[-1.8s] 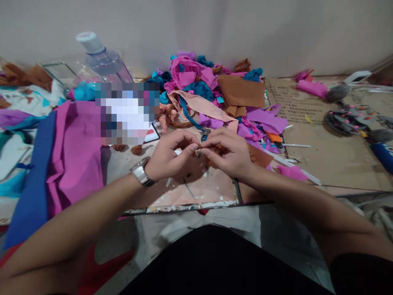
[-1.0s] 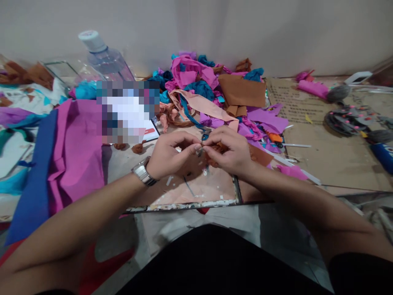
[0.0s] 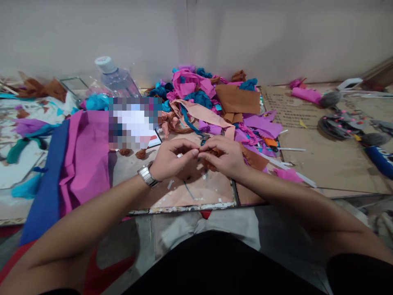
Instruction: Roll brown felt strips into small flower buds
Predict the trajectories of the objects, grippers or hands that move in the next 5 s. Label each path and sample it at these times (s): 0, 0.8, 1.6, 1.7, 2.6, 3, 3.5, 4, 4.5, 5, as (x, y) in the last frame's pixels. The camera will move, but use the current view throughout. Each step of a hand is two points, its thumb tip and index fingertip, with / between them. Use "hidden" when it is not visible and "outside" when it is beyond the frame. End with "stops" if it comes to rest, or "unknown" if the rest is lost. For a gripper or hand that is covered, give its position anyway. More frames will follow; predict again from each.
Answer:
left hand: (199, 152)/(198, 150) (201, 151)/(201, 152) (200, 153)/(201, 151) (199, 151)/(201, 149) (200, 152)/(205, 148) (201, 154)/(207, 146) (202, 156)/(210, 146) (203, 154)/(206, 152) (203, 156)/(206, 154) (203, 156)/(202, 153)

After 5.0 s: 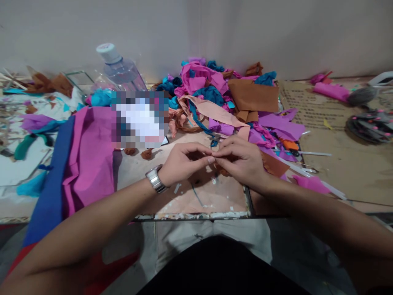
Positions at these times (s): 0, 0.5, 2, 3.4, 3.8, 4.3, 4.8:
left hand: (215, 159)/(213, 155) (211, 153)/(209, 153) (213, 156)/(214, 155) (212, 155)/(218, 148) (212, 155)/(216, 150) (213, 155)/(217, 152) (215, 158)/(218, 157)

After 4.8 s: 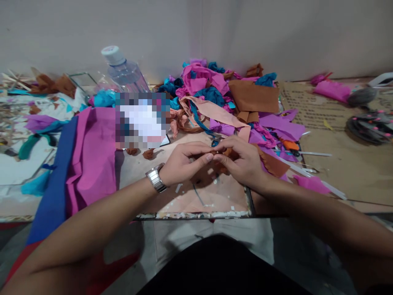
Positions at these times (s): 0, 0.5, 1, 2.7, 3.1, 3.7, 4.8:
left hand: (215, 157)/(219, 157) (213, 152)/(215, 157) (212, 152)/(216, 156) (220, 180)/(225, 136) (221, 177)/(227, 140) (211, 161)/(220, 156) (213, 157)/(216, 151)

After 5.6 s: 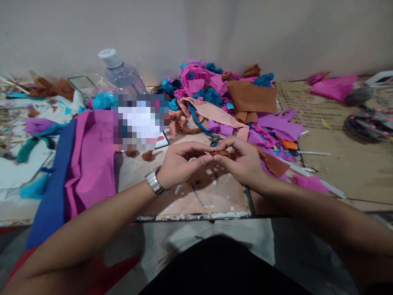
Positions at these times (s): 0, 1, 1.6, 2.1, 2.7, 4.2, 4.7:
left hand: (213, 158)/(213, 150) (215, 160)/(213, 149) (213, 159)/(209, 149) (213, 157)/(214, 146) (215, 159)/(214, 133) (213, 159)/(210, 150) (213, 158)/(213, 151)
right hand: (212, 156)/(219, 153) (215, 154)/(217, 155) (217, 155)/(218, 155) (213, 156)/(219, 151) (215, 157)/(209, 150) (216, 156)/(219, 157) (213, 157)/(219, 157)

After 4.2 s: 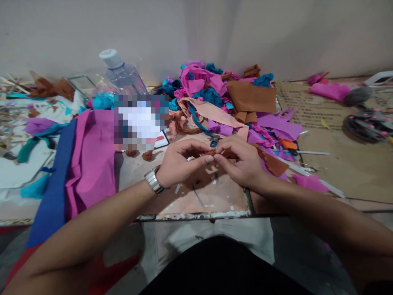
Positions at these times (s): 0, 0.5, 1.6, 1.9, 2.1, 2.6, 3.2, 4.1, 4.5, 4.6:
left hand: (213, 159)/(210, 150) (212, 158)/(212, 151) (215, 157)/(214, 157) (213, 151)/(210, 155) (214, 151)/(210, 158) (217, 155)/(211, 159) (212, 156)/(209, 146) (216, 161)/(208, 148) (212, 155)/(207, 148) (212, 153)/(207, 149)
right hand: (215, 156)/(218, 157) (213, 157)/(218, 157) (210, 165)/(214, 155) (213, 159)/(217, 156) (212, 159)/(218, 158) (217, 158)/(214, 150) (215, 157)/(214, 150) (213, 159)/(211, 151) stops

